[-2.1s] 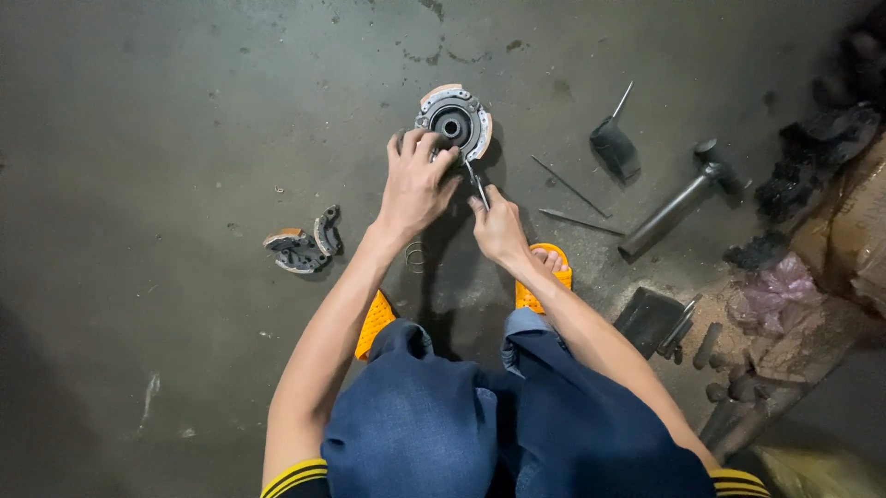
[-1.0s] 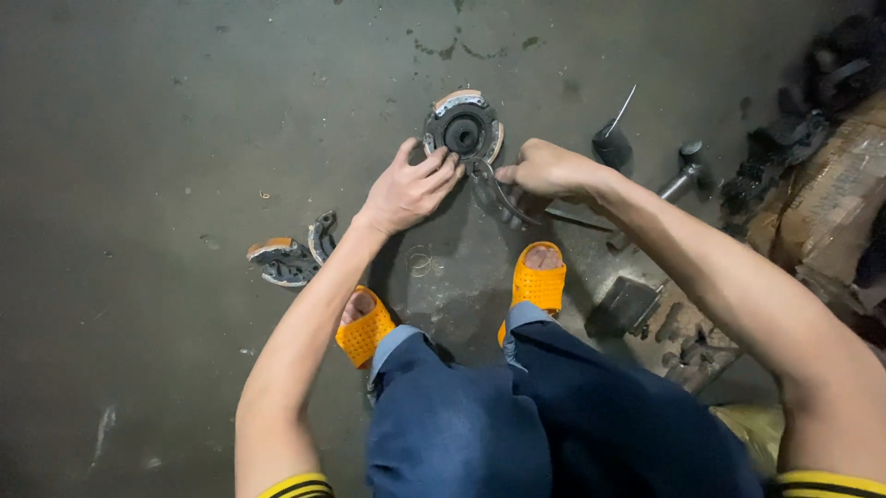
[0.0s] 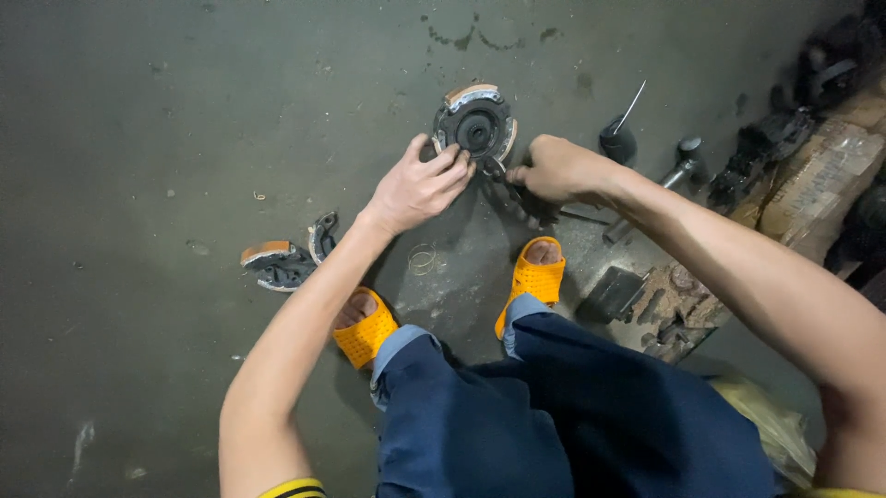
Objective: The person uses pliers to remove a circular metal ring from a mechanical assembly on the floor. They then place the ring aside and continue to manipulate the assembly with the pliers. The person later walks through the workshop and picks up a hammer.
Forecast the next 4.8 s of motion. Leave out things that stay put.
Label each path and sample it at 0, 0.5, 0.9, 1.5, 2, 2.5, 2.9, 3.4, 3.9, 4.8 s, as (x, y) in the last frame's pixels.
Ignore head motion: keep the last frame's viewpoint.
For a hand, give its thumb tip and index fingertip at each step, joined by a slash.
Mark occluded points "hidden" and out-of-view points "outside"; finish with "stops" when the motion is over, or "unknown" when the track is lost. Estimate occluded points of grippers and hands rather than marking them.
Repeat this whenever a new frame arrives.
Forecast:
round clutch shoe assembly: (475, 127) (474, 126) (474, 126) (479, 132) (489, 125) (483, 121) (484, 121) (476, 114) (484, 122) (494, 119)
snap ring pliers: (509, 188) (507, 184) (502, 181) (506, 187) (548, 210) (506, 171) (497, 166) (490, 160) (496, 168) (518, 182)
left hand: (465, 178)/(470, 167) (468, 177)/(468, 169) (469, 177)/(468, 167) (469, 177)/(476, 157) (428, 150)/(482, 74) (461, 171)/(471, 157) (466, 171)/(472, 162) (461, 164)/(468, 161) (464, 166)/(473, 160) (468, 166)/(471, 148)
right hand: (509, 173)/(531, 176) (509, 170)/(523, 184) (504, 170)/(521, 182) (502, 178)/(530, 181) (544, 204)/(566, 224) (495, 162)/(514, 162) (499, 150)/(517, 157) (497, 152)/(511, 163) (509, 173)/(517, 180) (511, 173)/(533, 171)

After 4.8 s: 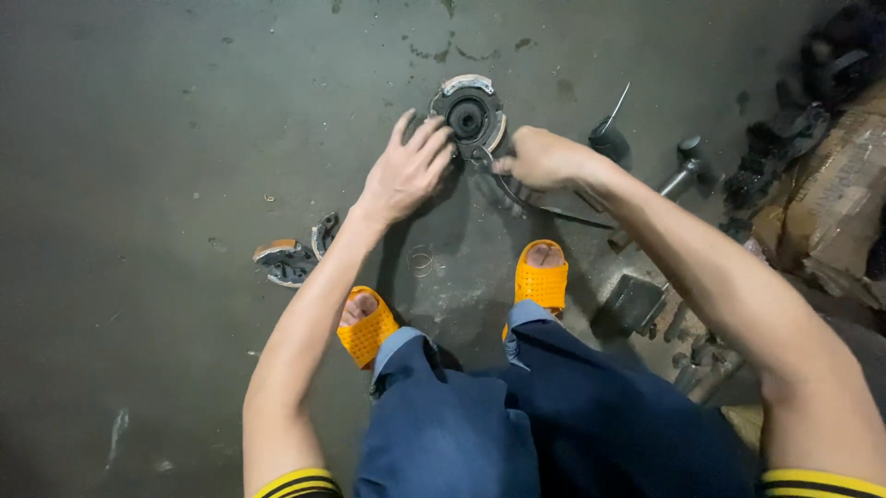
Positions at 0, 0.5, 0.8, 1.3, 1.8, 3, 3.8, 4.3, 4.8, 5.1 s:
round clutch shoe assembly: (467, 118) (461, 111) (460, 110) (466, 123) (471, 122) (478, 112) (533, 149) outside hidden hidden
snap ring pliers: (501, 178) (494, 169) (491, 167) (492, 169) (481, 148) (531, 140) (560, 123) stops
black oil can with thin spout: (609, 142) (609, 142) (609, 142) (609, 142) (609, 142) (609, 142) (609, 142) (609, 142) (609, 142) (619, 177)
left hand: (450, 164)/(450, 147) (448, 161)/(458, 150) (445, 156)/(459, 150) (449, 163)/(458, 155) (405, 153)/(419, 121) (461, 173)/(459, 69) (525, 199)/(534, 96) (402, 205)/(357, 158) (401, 212)/(395, 191) (508, 203)/(521, 179)
right hand: (491, 168)/(515, 168) (484, 152)/(507, 156) (480, 151)/(495, 161) (482, 161)/(507, 164) (494, 175)/(496, 176) (542, 161)/(535, 161) (534, 166)/(537, 177) outside unknown

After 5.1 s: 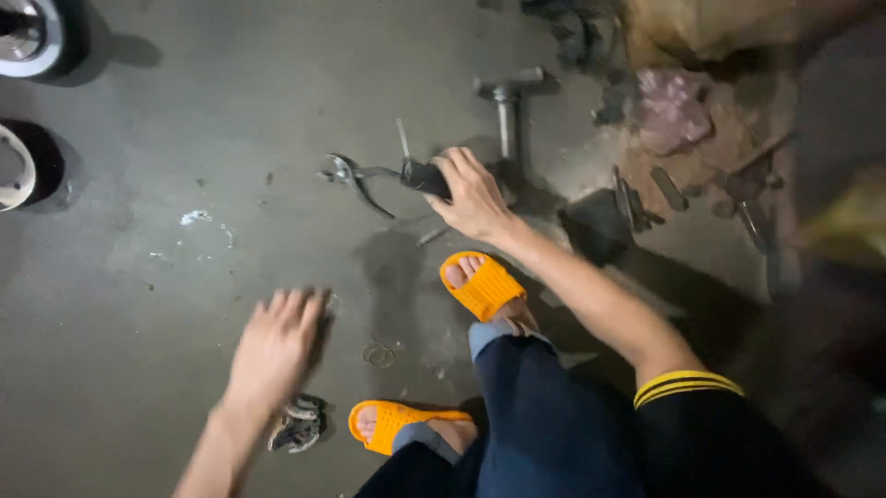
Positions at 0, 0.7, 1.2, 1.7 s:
snap ring pliers: (359, 181) (345, 207) (297, 234) (510, 234)
black oil can with thin spout: (429, 177) (552, 227) (561, 249) (561, 249)
pair of thin metal rods: (433, 231) (433, 231) (402, 226) (563, 198)
left hand: (322, 317)/(319, 290) (347, 228)/(342, 205) (304, 245)/(294, 242) (526, 240)/(510, 241)
right hand: (429, 194)/(437, 163) (533, 242)/(551, 219) (424, 221)/(415, 216) (555, 225)/(567, 218)

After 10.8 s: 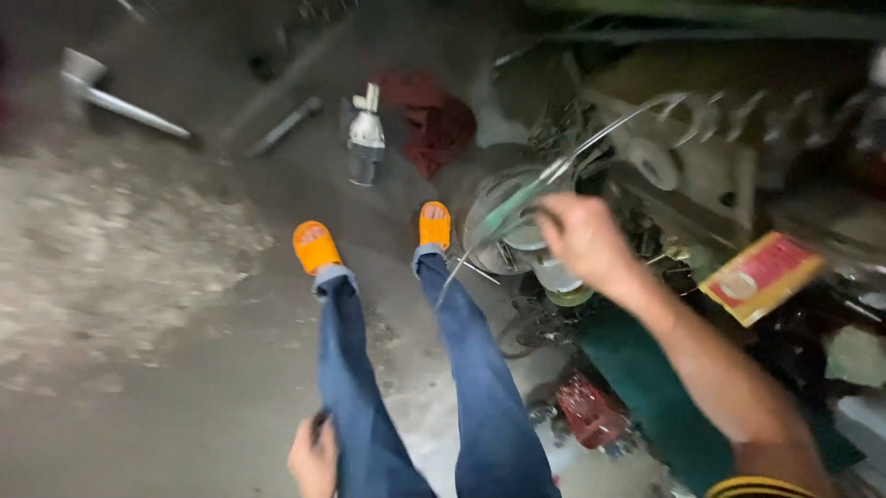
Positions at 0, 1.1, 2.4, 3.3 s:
coiled air hose with blow gun: (664, 122) outside hidden hidden

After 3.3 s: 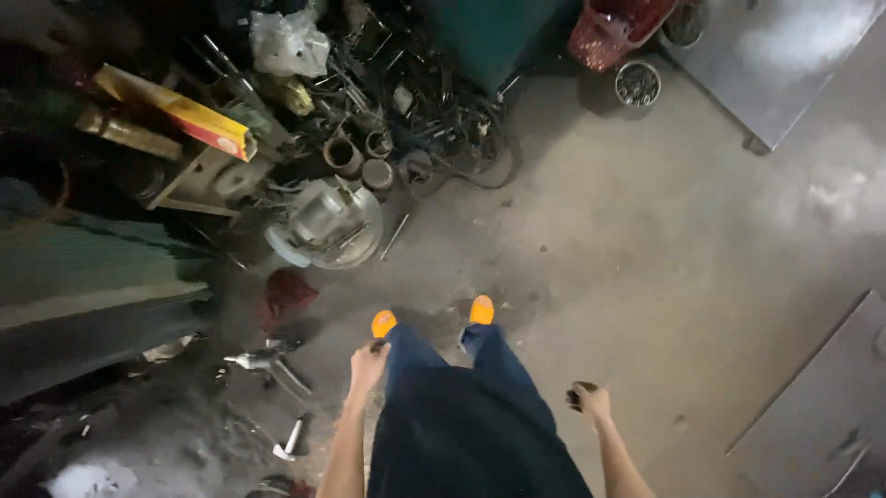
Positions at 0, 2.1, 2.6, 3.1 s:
right hand: (574, 384)/(571, 385) outside (398, 38)/(413, 39) (753, 239)/(739, 246)

